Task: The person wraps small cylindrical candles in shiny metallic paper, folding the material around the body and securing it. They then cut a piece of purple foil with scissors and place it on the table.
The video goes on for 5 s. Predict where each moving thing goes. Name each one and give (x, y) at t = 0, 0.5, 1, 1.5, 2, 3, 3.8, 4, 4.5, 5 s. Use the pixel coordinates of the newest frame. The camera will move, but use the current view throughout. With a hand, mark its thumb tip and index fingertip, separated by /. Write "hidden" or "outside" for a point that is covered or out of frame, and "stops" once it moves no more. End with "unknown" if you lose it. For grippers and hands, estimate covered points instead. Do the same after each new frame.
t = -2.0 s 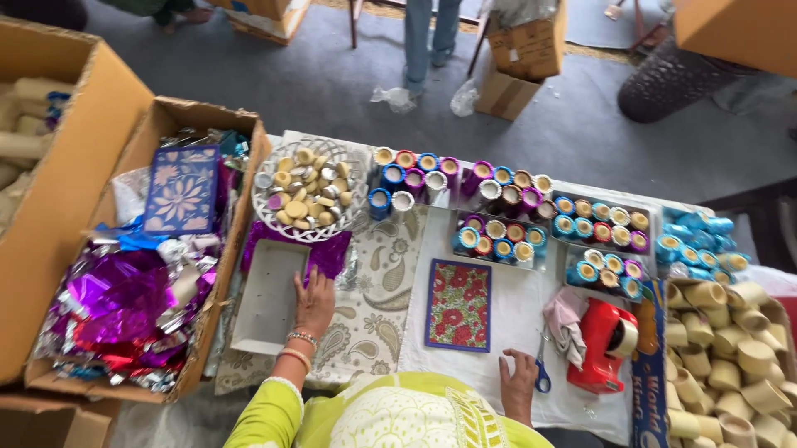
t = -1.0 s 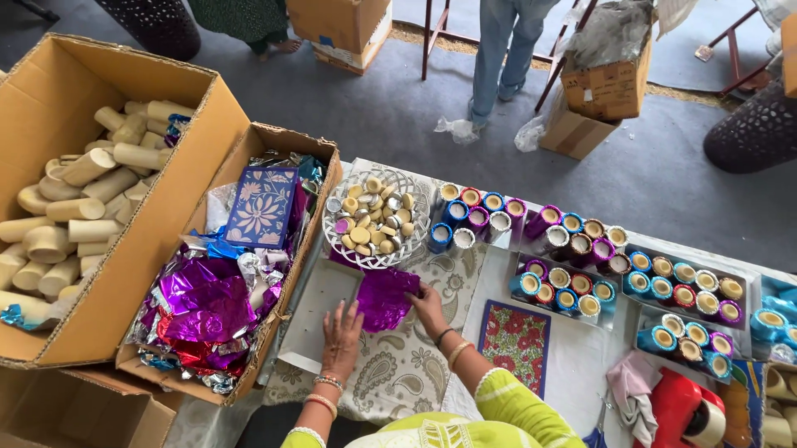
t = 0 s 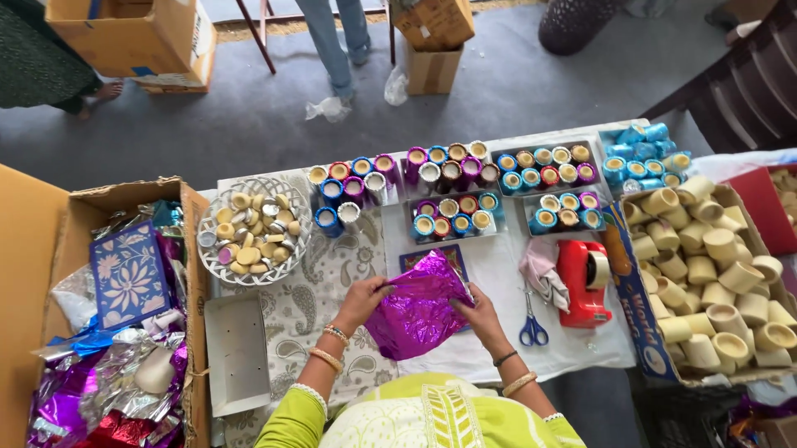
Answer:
purple foil sheet: (417, 306) (424, 327) (426, 321) (415, 314) (406, 313) (415, 291) (429, 299) (432, 297) (444, 291) (450, 282)
left hand: (392, 291)/(387, 289) (399, 296)/(398, 290) (368, 300)/(369, 294) (361, 290)/(360, 287) (354, 275)/(356, 268) (376, 297)/(375, 291) (388, 324)/(384, 316) (383, 317)/(379, 308) (440, 319)/(439, 285) (439, 320)/(438, 285)
right hand: (449, 301)/(449, 288) (447, 291)/(460, 255) (465, 277)/(471, 262) (462, 272)/(455, 269) (471, 259)/(459, 258) (459, 284)/(474, 251) (480, 296)/(468, 283) (482, 296)/(468, 284) (489, 293)/(476, 282) (426, 298)/(429, 271)

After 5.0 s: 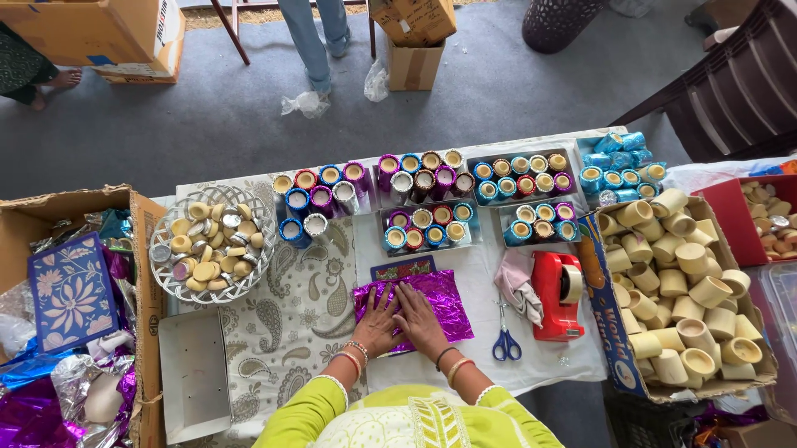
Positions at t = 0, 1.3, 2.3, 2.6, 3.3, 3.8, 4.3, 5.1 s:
left hand: (411, 334)/(411, 298) (393, 327)/(368, 286) (357, 292)/(354, 288) (354, 288)/(352, 288) (351, 294)/(354, 295) (357, 291)/(356, 292) (363, 292)/(363, 296) (331, 288)/(332, 289)
right hand: (397, 312)/(401, 284) (396, 313)/(408, 278) (396, 314)/(408, 279) (393, 314)/(403, 279) (392, 312)/(402, 278) (391, 304)/(391, 278) (368, 297)/(366, 293) (377, 297)/(374, 293)

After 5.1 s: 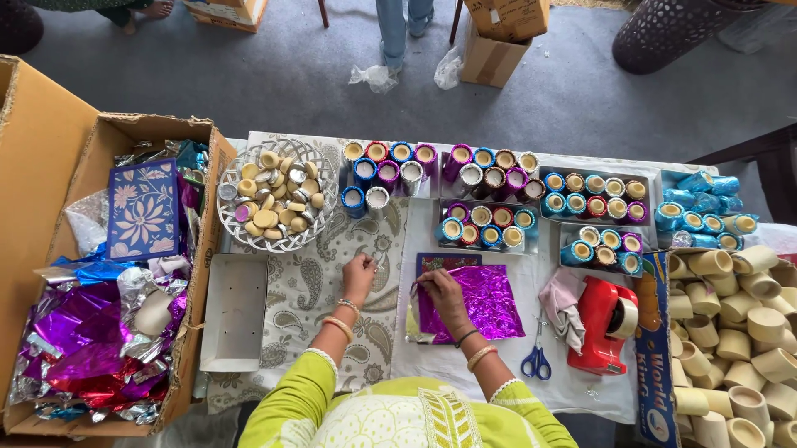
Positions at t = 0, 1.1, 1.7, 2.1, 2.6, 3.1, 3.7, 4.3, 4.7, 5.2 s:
purple foil sheet: (467, 302) (466, 301) (468, 299) (466, 298) (464, 298) (467, 302) (463, 305) (456, 294) stops
blue-handled scissors: (537, 352) (537, 352) (537, 352) (537, 352) (537, 352) (545, 339) (537, 345) (546, 320) (552, 322) (540, 316)
left hand: (375, 263)/(376, 264) (369, 298)/(376, 289) (442, 304)/(446, 274) (442, 315)/(447, 274) (427, 300)/(426, 267) (466, 288)/(473, 259) (472, 281)/(468, 274) (465, 280)/(465, 272) stops
right hand: (423, 283)/(421, 278) (427, 298)/(430, 285) (432, 330)/(433, 316) (466, 327)/(465, 319) (482, 304)/(492, 272) (530, 338)/(535, 330) (538, 364)/(542, 339) (567, 332)/(544, 319) (574, 336)/(549, 322) (556, 329)/(537, 317)

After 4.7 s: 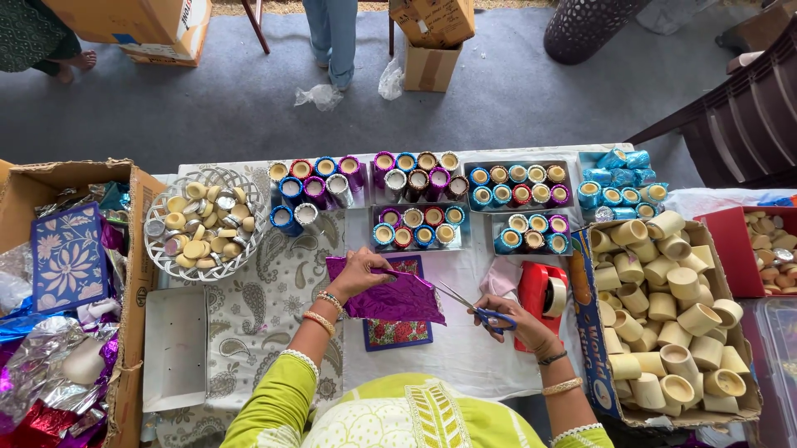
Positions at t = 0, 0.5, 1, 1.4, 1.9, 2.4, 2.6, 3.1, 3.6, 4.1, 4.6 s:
purple foil sheet: (387, 295) (385, 295) (385, 290) (384, 286) (385, 284) (387, 278) (390, 279) (391, 279) (393, 280) (392, 283) (397, 285)
blue-handled scissors: (477, 310) (465, 306) (459, 302) (454, 306) (450, 305) (445, 302) (444, 301) stops
left hand: (393, 282)/(391, 274) (393, 286)/(393, 276) (395, 285)/(394, 275) (394, 283)/(393, 275) (396, 284)/(394, 275) (400, 286)/(398, 277) (401, 286)/(400, 277) (403, 287)/(402, 277) (404, 287)/(403, 278) (407, 290)/(408, 279) (403, 284)/(404, 275)
right hand: (490, 321)/(472, 311) (474, 316)/(460, 308) (469, 313)/(456, 304) (464, 320)/(450, 307) (460, 321)/(446, 310) (457, 320)/(446, 311) (454, 316)/(443, 310) stops

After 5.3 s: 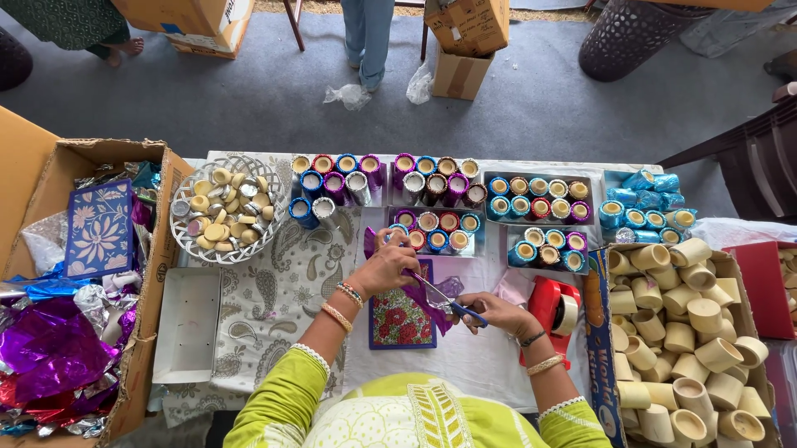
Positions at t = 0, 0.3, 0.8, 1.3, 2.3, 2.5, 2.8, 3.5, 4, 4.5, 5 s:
purple foil sheet: (410, 284) (409, 293) (421, 293) (423, 293) (409, 257) (403, 257) (406, 261) (407, 254) (405, 256) (418, 249) (430, 246)
blue-handled scissors: (453, 305) (453, 303) (454, 305) (450, 304) (447, 304) (445, 304) (442, 303) (439, 302) stops
left hand: (414, 285)/(416, 276) (422, 291)/(423, 282) (409, 282)/(413, 270) (414, 288)/(415, 275) (403, 275)/(411, 238) (402, 272)/(406, 244) (401, 279)/(411, 240) (397, 280)/(415, 232) (403, 282)/(414, 236) (408, 286)/(427, 242) (413, 287)/(429, 251)
right hand: (461, 322)/(452, 317) (459, 320)/(451, 315) (464, 324)/(453, 315) (458, 320)/(447, 308) (457, 323)/(444, 316) (456, 323)/(443, 314) (453, 323)/(441, 316) (450, 320)/(436, 315) stops

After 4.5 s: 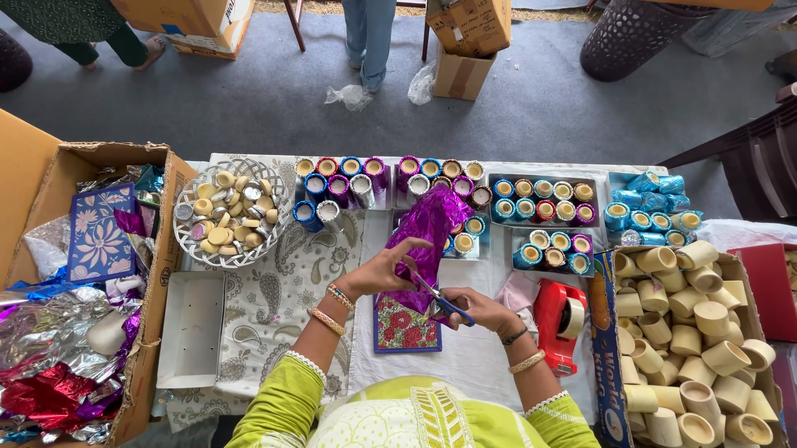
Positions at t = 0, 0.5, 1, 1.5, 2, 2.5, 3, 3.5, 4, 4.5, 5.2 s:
purple foil sheet: (421, 253) (433, 249) (428, 252) (414, 277) (409, 256) (414, 267) (438, 320) (421, 324) (427, 307) stops
cut foil piece, silver-backed purple: hidden hidden hidden hidden hidden hidden (337, 263) (311, 296) (305, 292) (280, 294) (268, 294)
blue-handled scissors: (441, 300) (441, 300) (442, 300) (476, 295) (492, 329) hidden hidden hidden hidden hidden hidden
left hand: (412, 289)/(430, 246) (416, 290)/(433, 254) (421, 295)/(436, 242) (411, 291)/(423, 258) (394, 278)/(400, 264) (403, 295)/(403, 281) (314, 268)/(309, 260) (273, 288)/(263, 278) (268, 290)/(255, 271) (211, 330)/(207, 328) (240, 331)/(235, 327)
right hand: (449, 322)/(436, 314) (453, 321)/(437, 312) (453, 321)/(436, 310) (469, 317)/(460, 306) (492, 337)/(491, 321) (430, 283)/(432, 272) (448, 300)/(454, 299) (439, 306)/(442, 288) (359, 329)/(337, 305) (318, 328)/(298, 307) (303, 324)/(289, 303)

